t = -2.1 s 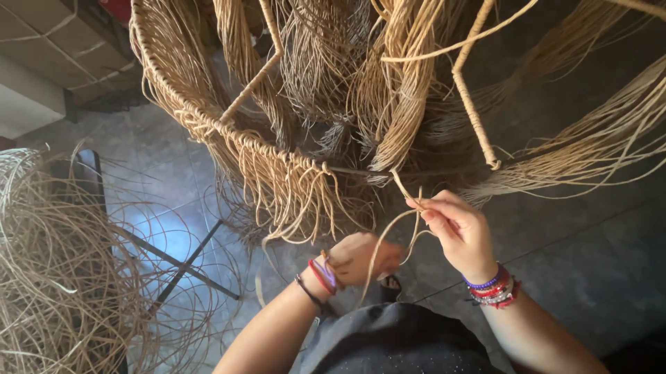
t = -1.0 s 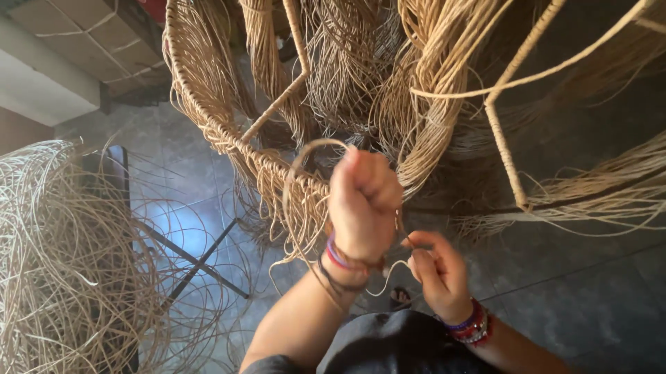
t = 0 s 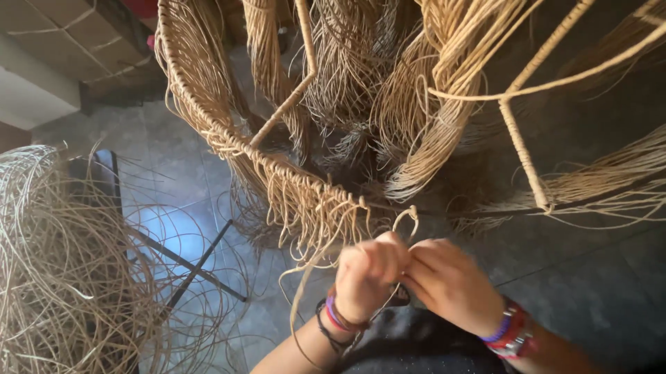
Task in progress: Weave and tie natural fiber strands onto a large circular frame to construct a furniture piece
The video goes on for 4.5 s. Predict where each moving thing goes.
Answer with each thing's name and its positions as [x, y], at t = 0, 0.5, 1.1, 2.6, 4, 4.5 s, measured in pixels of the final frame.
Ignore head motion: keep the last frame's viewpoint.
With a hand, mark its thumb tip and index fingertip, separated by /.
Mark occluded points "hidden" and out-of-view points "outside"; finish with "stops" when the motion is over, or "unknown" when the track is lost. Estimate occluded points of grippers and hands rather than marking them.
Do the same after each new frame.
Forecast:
tan fiber strand: [404, 223] [377, 229] hidden hidden hidden hidden
left hand: [369, 254]/[376, 284] [348, 249]/[345, 273] [260, 308]/[286, 290] [4, 335]/[10, 333] outside [49, 293]/[40, 303]
right hand: [398, 277]/[401, 269] [421, 219]/[424, 210] [311, 313]/[285, 300] outside [37, 271]/[34, 269] outside

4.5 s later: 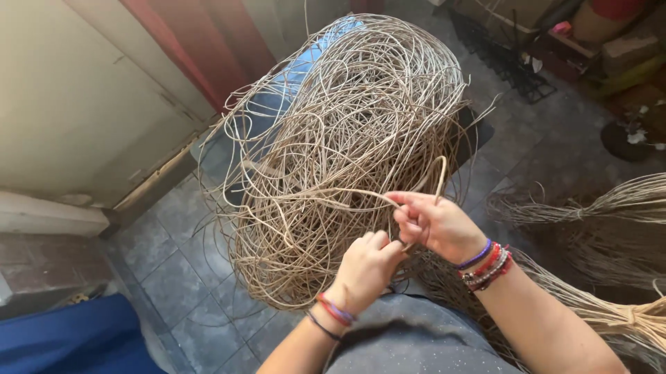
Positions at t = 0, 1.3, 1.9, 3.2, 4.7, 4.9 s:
tan fiber strand: [393, 202] [416, 235] [435, 299] outside outside outside
left hand: [407, 257]/[395, 256] [368, 186]/[388, 191] [412, 265]/[439, 266] outside outside outside
right hand: [404, 202]/[384, 199] [444, 255]/[438, 260] [452, 327]/[440, 333] outside outside outside

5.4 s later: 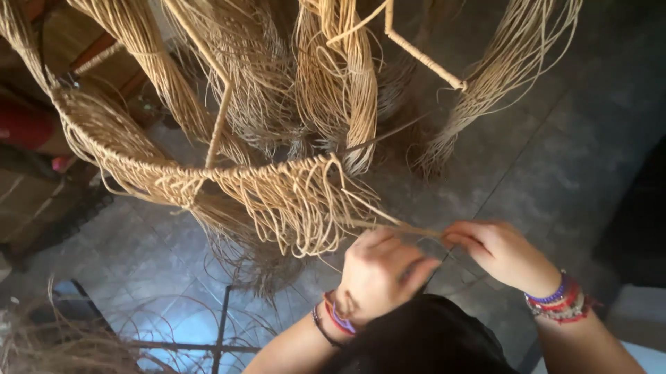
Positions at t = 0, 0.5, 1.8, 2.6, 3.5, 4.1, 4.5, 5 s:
tan fiber strand: [416, 231] [451, 193] [455, 216] [426, 229] [398, 188] [395, 125] [376, 143] [420, 155]
left hand: [440, 261]/[421, 262] [362, 238]/[352, 250] [467, 258]/[432, 214] [421, 257]/[415, 262] [327, 214]/[328, 208] [383, 191]/[378, 177] [400, 168]/[356, 135] [456, 188]/[446, 199]
right hand: [454, 237]/[443, 241] [518, 182]/[514, 189] [447, 243]/[444, 239] [446, 221]/[449, 219] [451, 178]/[432, 174] [430, 105]/[416, 105] [384, 128]/[391, 130] [435, 166]/[409, 167]

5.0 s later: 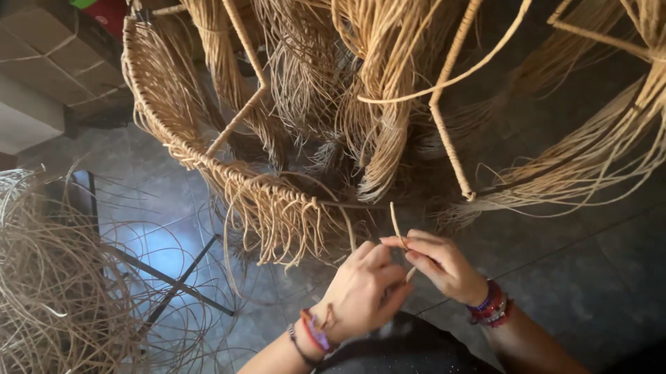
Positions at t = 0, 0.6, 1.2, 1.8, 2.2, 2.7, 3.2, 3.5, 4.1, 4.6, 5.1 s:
tan fiber strand: [398, 234] [396, 214] [416, 218] [420, 224] [417, 229] [406, 224] [403, 222] [403, 226] [400, 235] [393, 237] [387, 226]
left hand: [411, 285]/[397, 289] [382, 215]/[367, 207] [393, 275]/[389, 297] [382, 271]/[374, 291] [414, 270]/[432, 254] [417, 252]/[420, 263] [393, 268]/[389, 275] [392, 263]/[387, 259] [372, 273]/[368, 281] [364, 262]/[357, 223] [359, 196]/[376, 216]
right hand: [406, 252]/[384, 239] [415, 235]/[411, 229] [434, 223]/[429, 223] [430, 232]/[426, 219] [425, 228]/[416, 219] [416, 232]/[410, 224] [417, 232]/[407, 222] [416, 232]/[407, 223] [413, 238]/[403, 229] [398, 250]/[391, 243] [403, 240]/[398, 235]

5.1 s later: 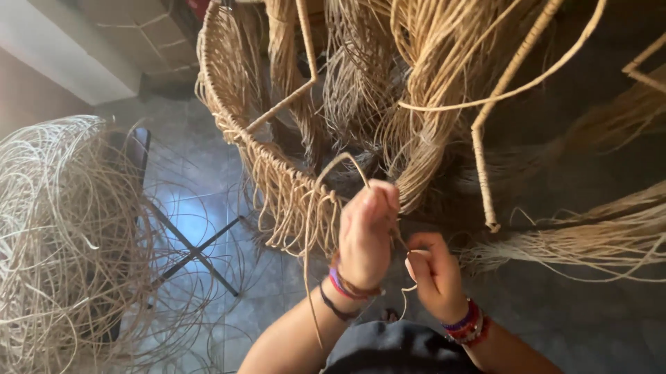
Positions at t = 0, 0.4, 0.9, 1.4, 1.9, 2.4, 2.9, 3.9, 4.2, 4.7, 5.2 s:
tan fiber strand: [398, 235] [393, 223] [391, 215] [393, 214] [392, 229] [378, 230] [331, 230] hidden hidden hidden hidden
left hand: [374, 194]/[386, 219] [367, 153]/[364, 189] [379, 137]/[374, 169] [369, 157]/[393, 174] [346, 219]/[357, 255] [339, 244]/[352, 275] [345, 247]/[343, 247] outside outside [17, 214]/[18, 206] [10, 204]/[28, 200]
right hand: [413, 255]/[409, 250] [409, 258]/[398, 264] [408, 264]/[400, 265] [410, 265]/[400, 269] [406, 251]/[409, 225] [400, 222]/[409, 218] [400, 234]/[396, 204] [33, 339]/[7, 325] [33, 273]/[12, 264] [101, 205]/[64, 202] [19, 169]/[15, 168]

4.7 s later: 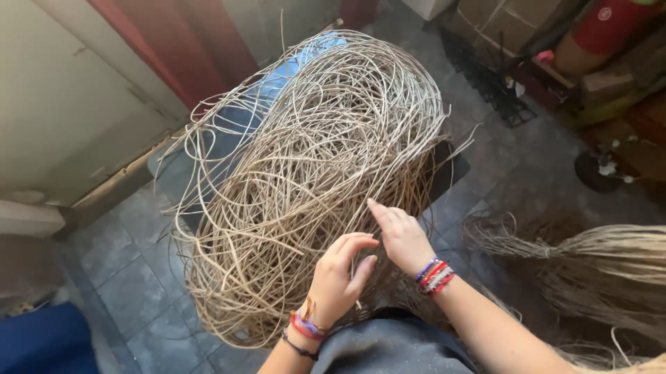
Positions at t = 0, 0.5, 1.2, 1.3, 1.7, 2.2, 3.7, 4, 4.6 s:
tan fiber strand: hidden [401, 199] [422, 283] [438, 287] outside outside outside outside [324, 373]
left hand: [372, 258]/[376, 245] [377, 240]/[386, 242] [379, 242]/[406, 244] [376, 258]/[406, 269] [394, 341]/outside outside [259, 337]/[271, 351] outside [275, 311]/[303, 311]
right hand: [388, 235]/[370, 201] [408, 194]/[407, 188] [451, 306]/[430, 307] [476, 317]/[456, 317] outside/[415, 358] outside outside outside outside

